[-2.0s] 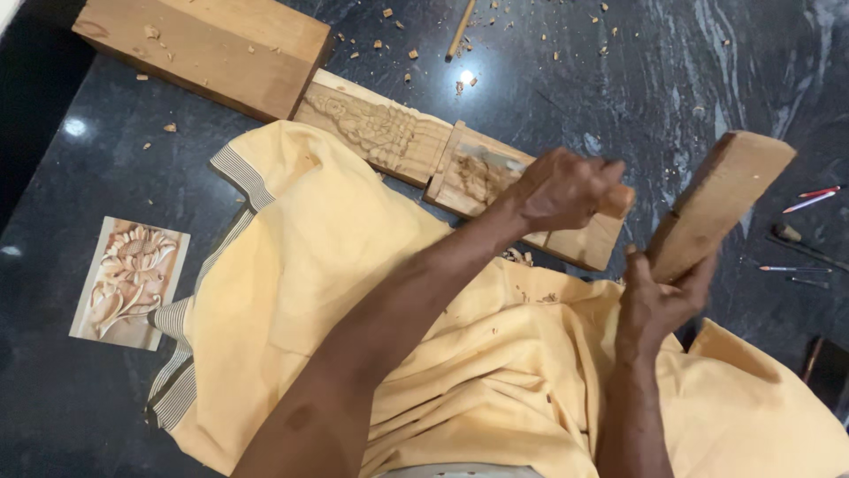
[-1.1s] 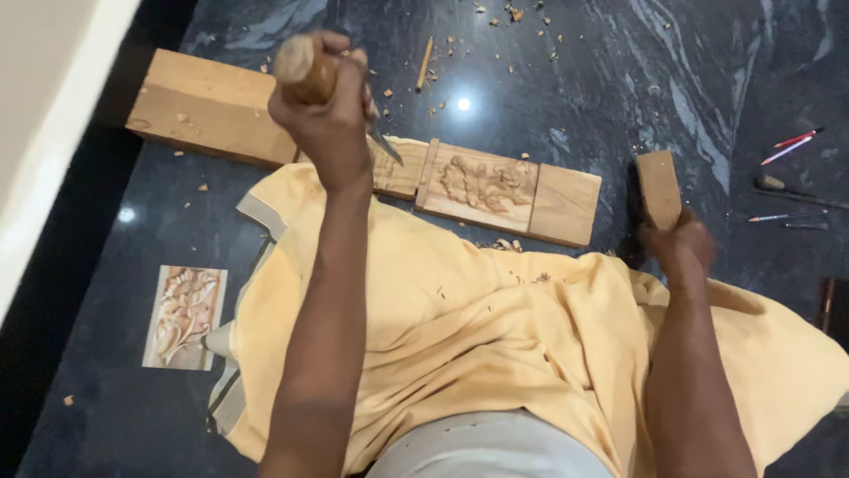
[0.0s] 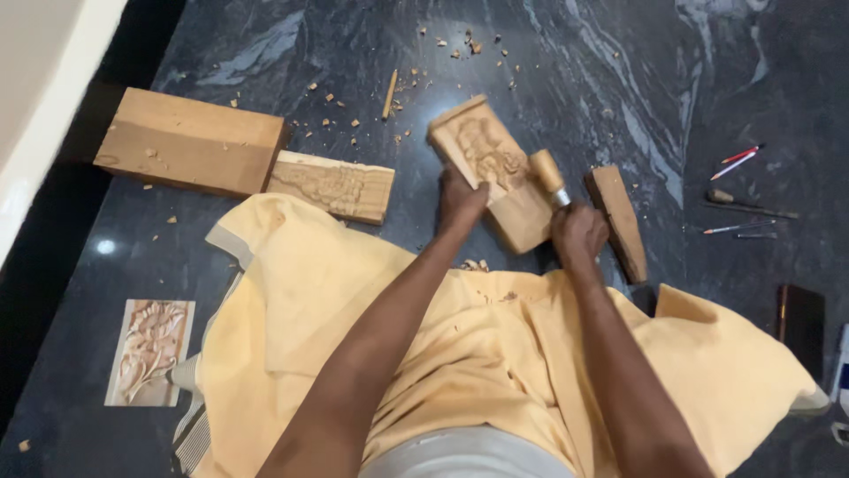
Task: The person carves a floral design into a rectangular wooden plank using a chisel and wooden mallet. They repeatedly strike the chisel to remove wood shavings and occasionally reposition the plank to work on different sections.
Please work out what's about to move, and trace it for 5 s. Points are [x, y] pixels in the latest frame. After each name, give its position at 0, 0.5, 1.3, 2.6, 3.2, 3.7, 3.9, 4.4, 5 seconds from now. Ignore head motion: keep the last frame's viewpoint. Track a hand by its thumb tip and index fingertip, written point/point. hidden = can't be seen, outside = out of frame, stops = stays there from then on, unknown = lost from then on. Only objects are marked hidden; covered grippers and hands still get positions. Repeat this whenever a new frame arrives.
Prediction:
wood-handled chisel: [561, 197] [607, 213] [565, 219] [618, 254] [607, 247] [609, 244] [607, 239] [597, 252] [605, 245]
wooden mallet: [618, 222] [618, 222] [618, 222] [618, 236] [794, 333] [744, 260] [707, 254] [749, 260] [774, 261]
floral-carved wooden plank: [494, 174] [486, 170] [465, 215] [448, 219] stops
left hand: [489, 182]/[461, 164] [503, 213]/[472, 145] [434, 255]/[469, 185] [661, 267]/[680, 230] [658, 261]/[655, 229] [648, 244]/[655, 219] [643, 242]/[649, 226] [640, 253]/[651, 241] [644, 256]/[653, 225]
right hand: [559, 208]/[563, 208] [586, 218]/[584, 216] [555, 228]/[554, 229] [635, 227]/[640, 219] [756, 328]/[794, 319] [689, 302]/[748, 259] [672, 300]/[722, 249] [695, 296]/[745, 258] [701, 299]/[760, 267]

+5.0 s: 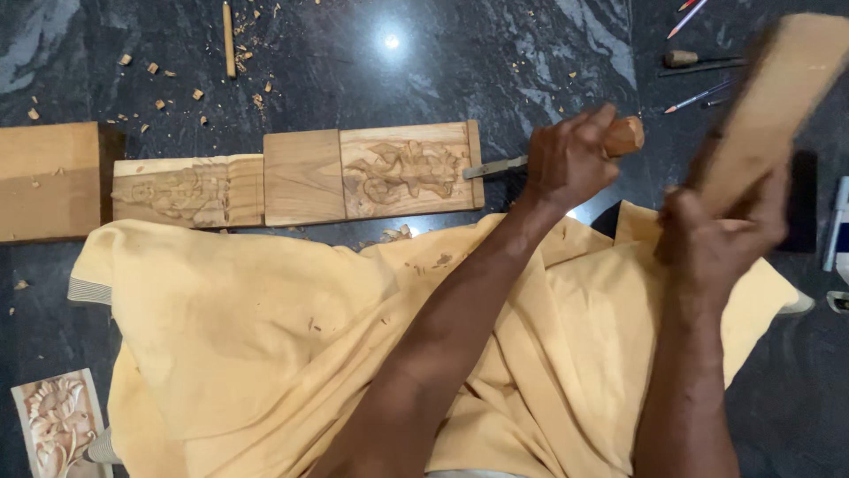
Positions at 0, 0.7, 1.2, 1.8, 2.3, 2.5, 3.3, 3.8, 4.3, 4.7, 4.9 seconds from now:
wood-handled chisel: [560, 153] [571, 145] [564, 141] [559, 140] [563, 135] [563, 137] [557, 141] [554, 122] [335, 51] [436, 95] [494, 103]
wooden mallet: [756, 130] [768, 138] [716, 119] [756, 92] [779, 108] [725, 86] [742, 104] [703, 126] [576, 138] stops
left hand: [607, 153]/[610, 114] [622, 140]/[627, 102] [614, 133]/[612, 105] [605, 133]/[606, 106] [611, 131]/[605, 97] [612, 130]/[609, 81] [603, 125]/[606, 88] [629, 98]/[618, 88] [387, 15]/[361, 7] [492, 88]/[474, 62] [489, 105]/[476, 55]
right hand: [674, 196]/[739, 141] [694, 189]/[757, 140] [667, 190]/[719, 116] [684, 164]/[722, 117] [711, 162]/[786, 114] [675, 167]/[704, 112] [683, 171]/[707, 121] [665, 176]/[692, 120] [570, 176]/[589, 152] [496, 165]/[513, 108] [487, 147]/[487, 149]

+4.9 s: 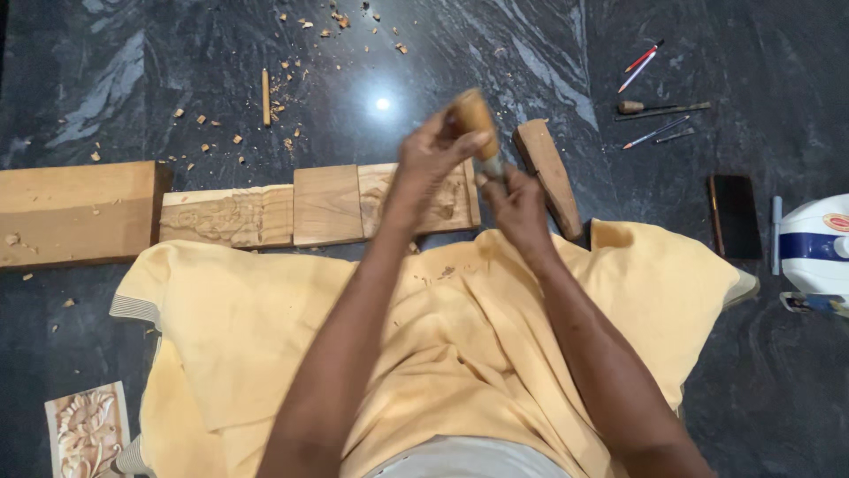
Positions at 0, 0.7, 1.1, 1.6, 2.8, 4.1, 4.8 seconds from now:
wood-handled chisel: [483, 143] [490, 156] [511, 147] [522, 133] [446, 98] [478, 87] [506, 85]
wooden mallet: [549, 178] [549, 178] [549, 178] [549, 178] hidden [536, 175] [558, 153]
floral-carved wooden plank: [385, 202] [390, 200] [388, 202] [393, 175] [380, 178] stops
left hand: [480, 142]/[466, 105] [342, 246]/[351, 156] [336, 224]/[353, 161] [326, 186]/[329, 157] [486, 73]/[469, 37] [522, 38]/[513, 46] [549, 71]/[540, 72]
right hand: [478, 181]/[479, 183] [468, 195]/[491, 184] [476, 188]/[502, 175] [489, 177]/[510, 159] [508, 146]/[510, 132] [519, 191]/[530, 201] [540, 175]/[549, 174]

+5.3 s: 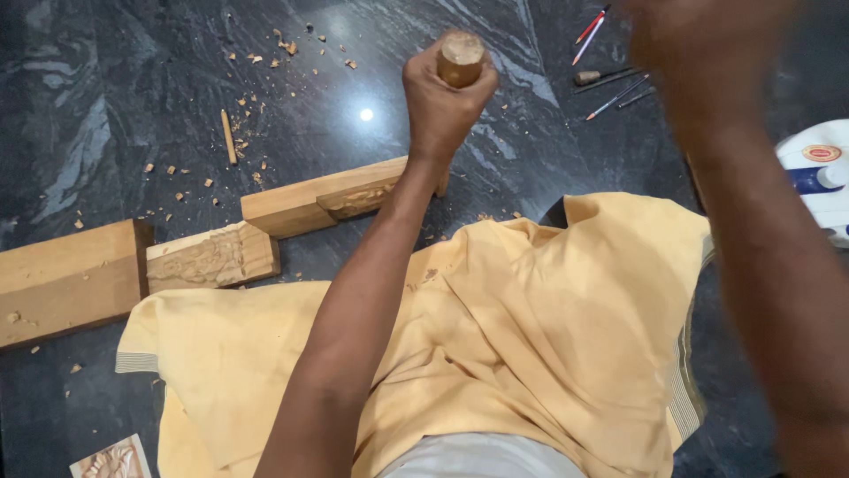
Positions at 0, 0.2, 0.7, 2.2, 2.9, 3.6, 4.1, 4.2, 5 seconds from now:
wood-handled chisel: [456, 73] [450, 81] [419, 82] [432, 90] [434, 94] [450, 95] [460, 103] [460, 104] [456, 117]
wooden mallet: [597, 64] [653, 7] [790, 35] [790, 63] [719, 55] [618, 60] [555, 63] [691, 67] [653, 71]
left hand: [489, 65]/[484, 68] [482, 74]/[473, 77] [451, 63]/[451, 59] [463, 81]/[461, 82] [470, 78]/[468, 76] [482, 86]/[477, 87] [492, 98]/[485, 93] [489, 96]/[480, 96] [485, 113]/[481, 111]
right hand: [641, 21]/outside [649, 19]/[652, 19] [733, 56]/[712, 57] [724, 83]/[733, 66] [642, 82]/[679, 58] [701, 110]/[730, 104] [594, 110]/[609, 76] [633, 95]/[653, 74] [627, 90]/[649, 74]

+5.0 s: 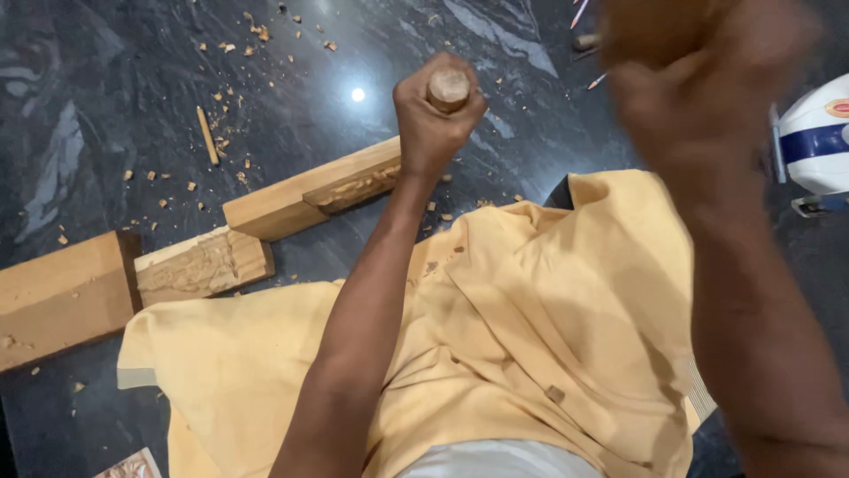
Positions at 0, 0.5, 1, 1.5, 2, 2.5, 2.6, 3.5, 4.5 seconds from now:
wood-handled chisel: [447, 96] [428, 79] [441, 93] [417, 89] [440, 110] [439, 101] [442, 110] [429, 102] [420, 106]
wooden mallet: [663, 29] [636, 35] [608, 41] [545, 57] [497, 70] [779, 29] [679, 40] [663, 23] [526, 132]
left hand: [478, 88]/[474, 87] [472, 58]/[465, 62] [468, 86]/[467, 82] [452, 77]/[451, 75] [469, 100]/[463, 92] [468, 90]/[463, 87] [471, 98]/[466, 95] [456, 97]/[451, 96] [464, 80]/[457, 64]
right hand: [633, 52]/[658, 33] [708, 78]/[761, 48] [570, 65]/[594, 35] [725, 22]/[718, 33] [555, 103]/[566, 65] [679, 56]/[712, 44] [596, 72]/[654, 41] [599, 50]/[655, 5] [448, 178]/[456, 136]

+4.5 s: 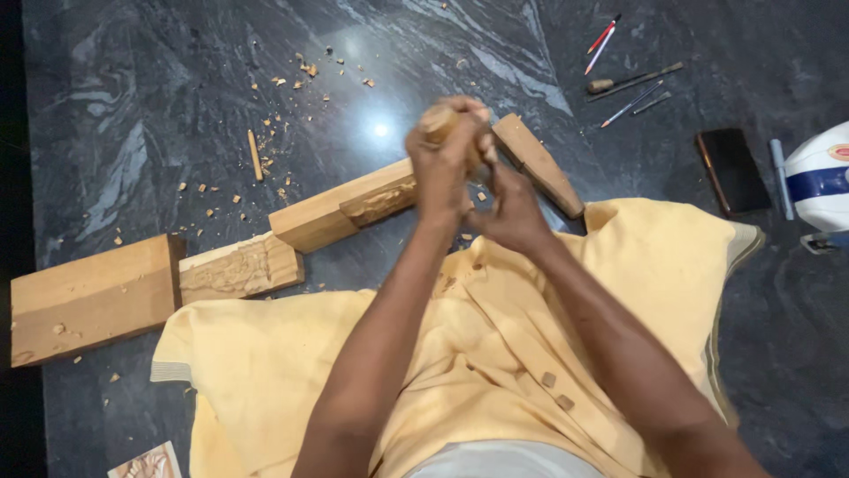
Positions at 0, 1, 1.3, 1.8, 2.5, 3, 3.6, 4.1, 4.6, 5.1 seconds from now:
wood-handled chisel: [446, 135] [453, 119] [438, 149] [418, 155] [352, 231] [212, 128] [256, 153] [255, 157] [272, 147] [277, 144]
wooden mallet: [539, 165] [539, 165] [539, 165] [539, 165] [539, 165] [570, 149] [567, 162] [565, 161] [576, 137] hidden
floral-carved wooden plank: [367, 202] [387, 151] [433, 169] [415, 177] [399, 190] stops
left hand: [487, 114]/[481, 100] [356, 166]/[334, 129] [302, 225]/[265, 193] [283, 227]/[258, 213] [374, 202]/[365, 179] [228, 68]/[199, 51] [256, 95]/[265, 108] [252, 99]/[263, 109] [296, 103]/[288, 114] [303, 124]/[293, 121]
right hand: [467, 204]/[477, 165] [439, 161]/[445, 122] [444, 172]/[434, 138] [422, 180]/[414, 144] [397, 250]/[392, 229] [572, 184]/[590, 162] [568, 189]/[580, 184] [566, 192]/[580, 178] [572, 168]/[578, 165] [450, 20]/[451, 26]

